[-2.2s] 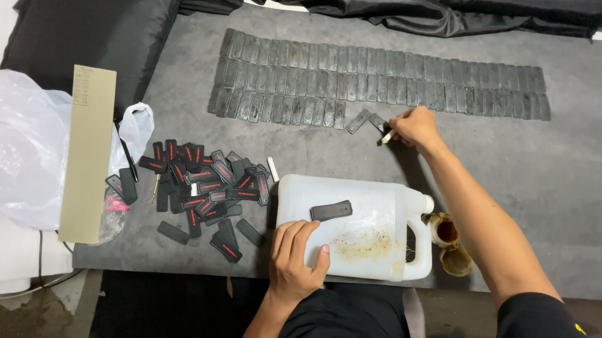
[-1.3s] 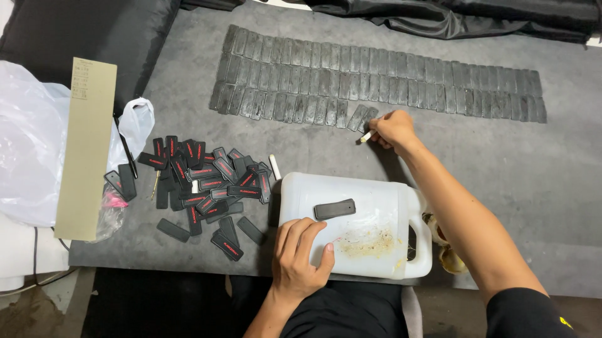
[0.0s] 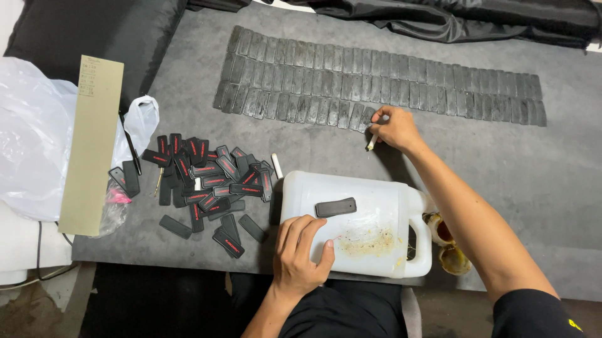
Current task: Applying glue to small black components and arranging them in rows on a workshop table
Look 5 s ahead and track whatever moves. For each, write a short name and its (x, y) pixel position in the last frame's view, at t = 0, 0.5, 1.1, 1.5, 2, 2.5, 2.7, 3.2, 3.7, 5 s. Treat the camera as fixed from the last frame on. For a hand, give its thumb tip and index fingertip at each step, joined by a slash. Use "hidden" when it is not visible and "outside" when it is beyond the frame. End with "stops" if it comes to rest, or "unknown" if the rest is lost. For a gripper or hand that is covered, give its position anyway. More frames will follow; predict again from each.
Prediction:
white glue applicator stick: (373, 142) (372, 139) (394, 147) (462, 234) (469, 237) (476, 232) (485, 244) (508, 266) (425, 258) (371, 249)
black rectangular tab: (336, 207) (336, 207) (337, 207) (339, 205) (373, 236) stops
left hand: (327, 239)/(322, 222) (327, 241)/(322, 223) (332, 226)/(322, 201) (330, 216)/(326, 202) (370, 251)/(366, 227) (378, 258)/(368, 230) (383, 268)/(371, 239) (318, 196)/(309, 165) (354, 259)/(352, 239) (339, 240)/(340, 236)
right hand: (373, 129)/(374, 124) (376, 124)/(372, 117) (396, 127)/(400, 126) (475, 239)/(472, 230) (470, 239)/(477, 236) (487, 236)/(488, 232) (494, 248)/(497, 243) (521, 272)/(521, 264) (433, 261)/(435, 254) (373, 252)/(374, 248)

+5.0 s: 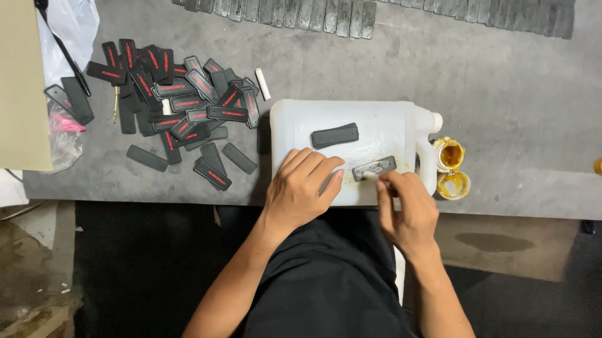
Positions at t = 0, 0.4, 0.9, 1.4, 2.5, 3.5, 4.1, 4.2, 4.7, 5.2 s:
white glue applicator stick: (374, 177) (375, 175) (364, 186) (405, 176) (392, 172) (400, 166) (408, 176) (396, 178) (389, 200) (449, 198)
left hand: (341, 168)/(342, 163) (342, 170)/(343, 164) (343, 172)/(344, 164) (342, 170)/(344, 164) (344, 169)/(346, 161) (344, 169)/(346, 161) (345, 170)/(348, 162) (346, 170)/(349, 162) (355, 178)/(356, 162) (375, 186)/(371, 175)
right hand: (377, 181)/(378, 177) (381, 178)/(379, 177) (372, 193)/(369, 192) (417, 182)/(415, 178) (399, 175)/(396, 173) (409, 169)/(406, 167) (419, 185)/(413, 182) (403, 187)/(398, 185) (399, 207)/(397, 205) (450, 203)/(458, 208)

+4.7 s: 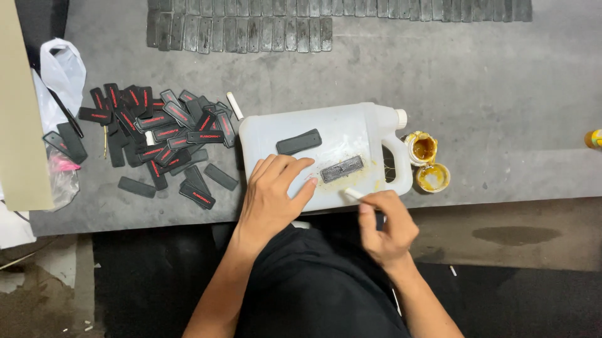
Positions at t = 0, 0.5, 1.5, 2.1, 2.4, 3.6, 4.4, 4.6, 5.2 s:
white glue applicator stick: (357, 195) (427, 189) (418, 172) stops
black rectangular tab: (341, 169) (342, 171) (373, 173) (367, 172) (367, 58) (336, 32) stops
left hand: (314, 178)/(313, 162) (336, 184)/(330, 173) (372, 191)/(359, 178) (379, 195)/(350, 174) (293, 162)/(269, 142) (283, 161)/(262, 142) (283, 163)/(268, 146) stops
right hand: (364, 201)/(362, 199) (428, 193)/(436, 197) (396, 195)/(388, 190) (378, 180)/(375, 188) (377, 62)/(375, 72) (346, 31)/(343, 34) (345, 30)/(338, 41) stops

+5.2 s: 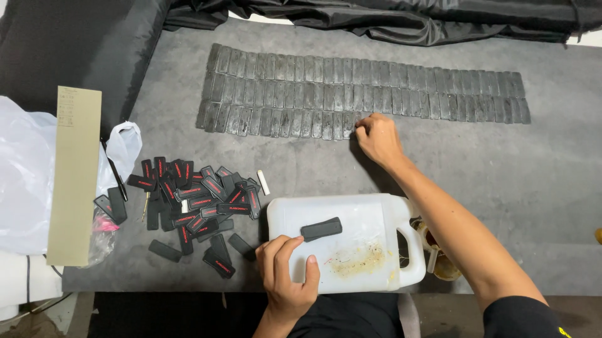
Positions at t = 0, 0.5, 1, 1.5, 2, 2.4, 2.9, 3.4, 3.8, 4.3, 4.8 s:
white glue applicator stick: (433, 260) (433, 260) (433, 260) (433, 260) (433, 260) (438, 259) (452, 253) (455, 252) (458, 257) (451, 245) (455, 243)
black rectangular tab: (321, 229) (321, 229) (321, 229) (323, 229) (324, 231) (352, 259) (356, 251) (356, 251) (356, 252) (359, 252) (355, 246)
left hand: (309, 257)/(298, 240) (302, 254)/(296, 238) (301, 256)/(299, 241) (315, 242)/(314, 229) (321, 246)/(318, 233) (350, 275)/(345, 263) (358, 278)/(348, 257) (350, 269)/(348, 257) (350, 270)/(347, 258) (351, 271)/(351, 259) (350, 265)/(346, 251)
right hand: (364, 128)/(358, 129) (372, 125)/(370, 126) (374, 133)/(369, 131) (409, 158)/(412, 151) (434, 278)/(445, 274) (436, 269)/(446, 272) (461, 256)/(464, 255) (465, 257)/(466, 252) (470, 264)/(470, 256) (455, 247)/(459, 244) (474, 244)/(471, 242)

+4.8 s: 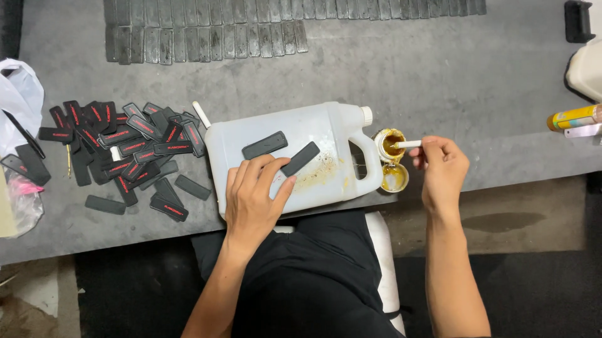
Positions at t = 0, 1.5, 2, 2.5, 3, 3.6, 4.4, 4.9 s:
white glue applicator stick: (408, 145) (439, 150) (476, 163) (459, 171) (405, 176) (289, 188) (269, 189) (273, 189)
black rectangular tab: (300, 159) (302, 167) (303, 170) (305, 177) stops
left hand: (293, 175)/(287, 162) (281, 183)/(286, 176) (292, 188)/(290, 175) (286, 189)/(289, 178) (276, 183)/(278, 174) (268, 177)/(275, 171) (261, 177)/(267, 171) (262, 178)/(267, 170)
right hand: (426, 142)/(423, 140) (448, 150)/(451, 144) (490, 164)/(496, 161) (468, 168)/(477, 164) (425, 174)/(424, 170) (299, 189)/(299, 184) (287, 188)/(285, 184) (291, 190)/(289, 186)

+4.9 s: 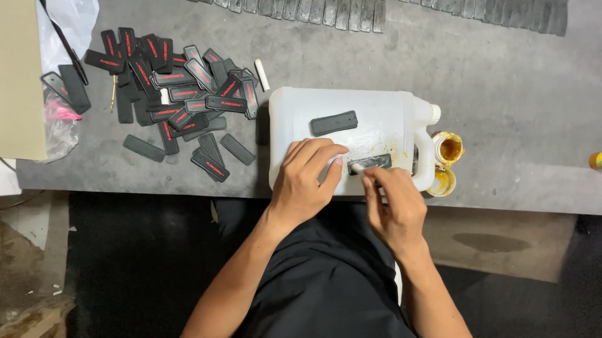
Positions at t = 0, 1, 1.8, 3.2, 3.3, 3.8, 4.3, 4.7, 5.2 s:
white glue applicator stick: (363, 172) (377, 173) (395, 161) (387, 175) (396, 169) (393, 171) (428, 166) (473, 177) (464, 170)
black rectangular tab: (370, 164) (370, 164) (370, 164) (370, 164) (370, 164) (360, 166) (361, 165) (361, 166) (386, 171)
left hand: (339, 157)/(346, 151) (341, 157)/(348, 150) (340, 157)/(348, 150) (341, 158)/(348, 151) (341, 158)/(348, 151) (340, 158)/(349, 151) (348, 172)/(354, 156) (358, 178)/(359, 165) (391, 183)/(386, 170)
right hand: (364, 176)/(362, 172) (380, 177)/(379, 175) (400, 161)/(399, 159) (393, 178)/(388, 176) (403, 175)/(402, 172) (396, 174)/(394, 172) (436, 170)/(436, 168) (473, 184)/(483, 181) (462, 176)/(469, 170)

